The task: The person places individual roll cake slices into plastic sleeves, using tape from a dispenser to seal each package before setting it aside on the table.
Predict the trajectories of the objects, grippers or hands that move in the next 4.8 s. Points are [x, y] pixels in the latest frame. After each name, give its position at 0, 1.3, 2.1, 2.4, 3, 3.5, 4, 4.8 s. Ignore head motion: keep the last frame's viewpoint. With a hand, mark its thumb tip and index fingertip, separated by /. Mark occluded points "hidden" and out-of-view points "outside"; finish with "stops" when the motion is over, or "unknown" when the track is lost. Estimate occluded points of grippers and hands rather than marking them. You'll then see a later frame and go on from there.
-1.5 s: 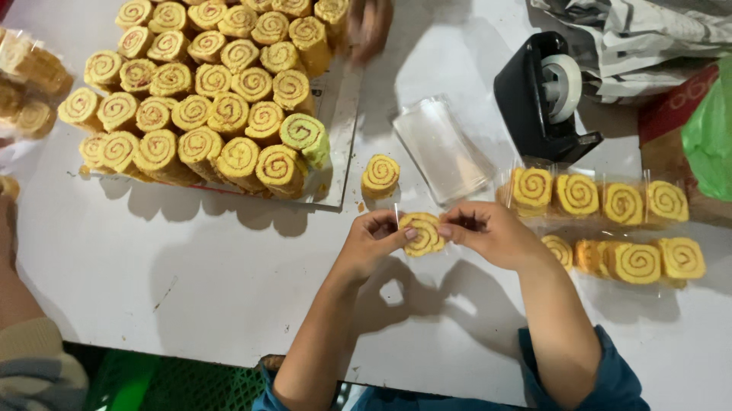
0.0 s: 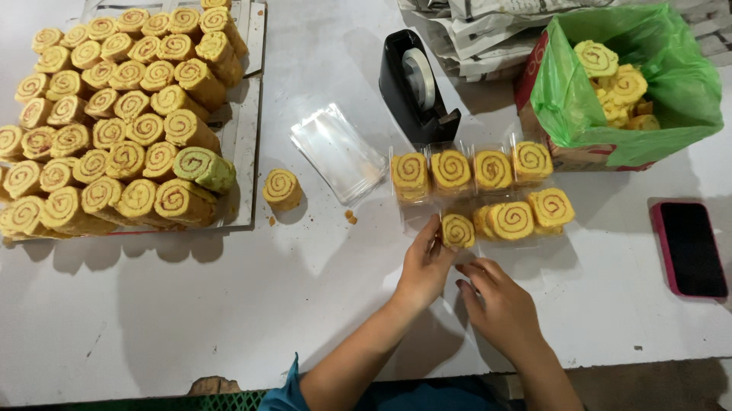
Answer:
yellow roll cake slice in plastic sleeve: [457, 231] [434, 239] stops
clear plastic sleeve: [337, 153] [337, 153] [337, 153] [334, 156] [329, 157] [240, 267] [277, 219] [226, 230]
left hand: [455, 243]/[436, 215] [244, 276]/[238, 256] [249, 247]/[264, 234] [245, 247]/[261, 232] [235, 248]/[254, 233] [167, 271]/[238, 221] [249, 246]/[240, 222] [193, 231]/[183, 207]
right hand: [463, 286]/[458, 270] [344, 201]/[359, 182] [339, 190]/[355, 194] [345, 189]/[353, 189] [337, 190]/[338, 177] [291, 253]/[277, 270] [284, 189]/[268, 180] [265, 191]/[284, 171]

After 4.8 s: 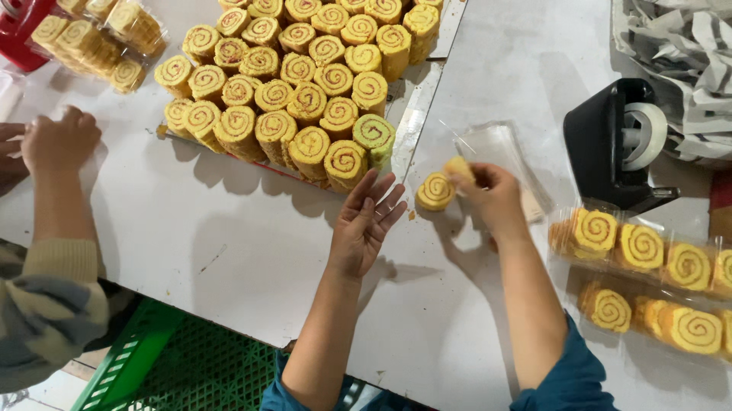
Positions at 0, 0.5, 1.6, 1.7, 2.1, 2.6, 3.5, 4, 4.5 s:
yellow roll cake slice: [459, 172] [494, 179] [454, 186] [451, 187] [453, 193] [457, 206] [458, 198] [457, 198] [463, 194]
clear plastic sleeve: [383, 205] [443, 210] [453, 196] [450, 197] [451, 201] [456, 211] [459, 207] [456, 208] [464, 205]
left hand: [370, 199]/[371, 171] [432, 191]/[453, 166] [442, 188]/[448, 166] [443, 185]/[447, 168] [451, 190]/[448, 173] [457, 203]/[454, 189] [469, 208]/[460, 186] [464, 202]/[463, 184] [456, 196]/[450, 178]
right hand: [444, 185]/[462, 171] [477, 200]/[522, 160] [491, 176]/[480, 170] [478, 180]/[477, 174] [457, 195]/[473, 179] [507, 173]/[518, 161] [466, 205]/[473, 216] [455, 241]/[471, 221] [472, 193]/[477, 190]

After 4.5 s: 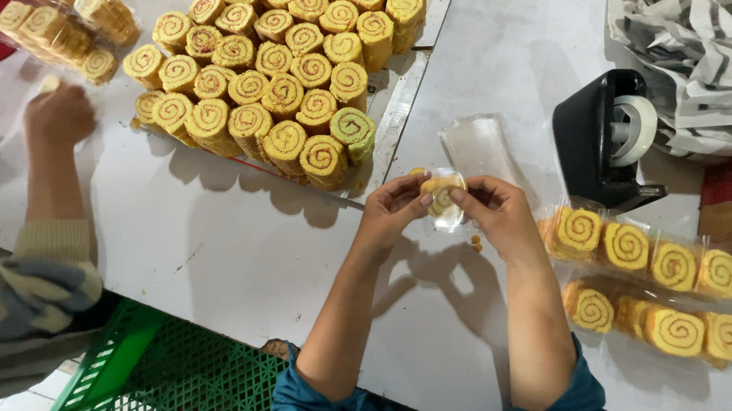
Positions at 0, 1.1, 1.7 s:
yellow roll cake slice: [443, 192] [443, 194] [444, 213]
clear plastic sleeve: [445, 202] [443, 204] [448, 227]
left hand: [433, 195]/[429, 176] [436, 197]/[423, 174] [441, 228]/[436, 183]
right hand: [450, 192]/[456, 188] [445, 191]/[450, 190] [441, 222]/[447, 201]

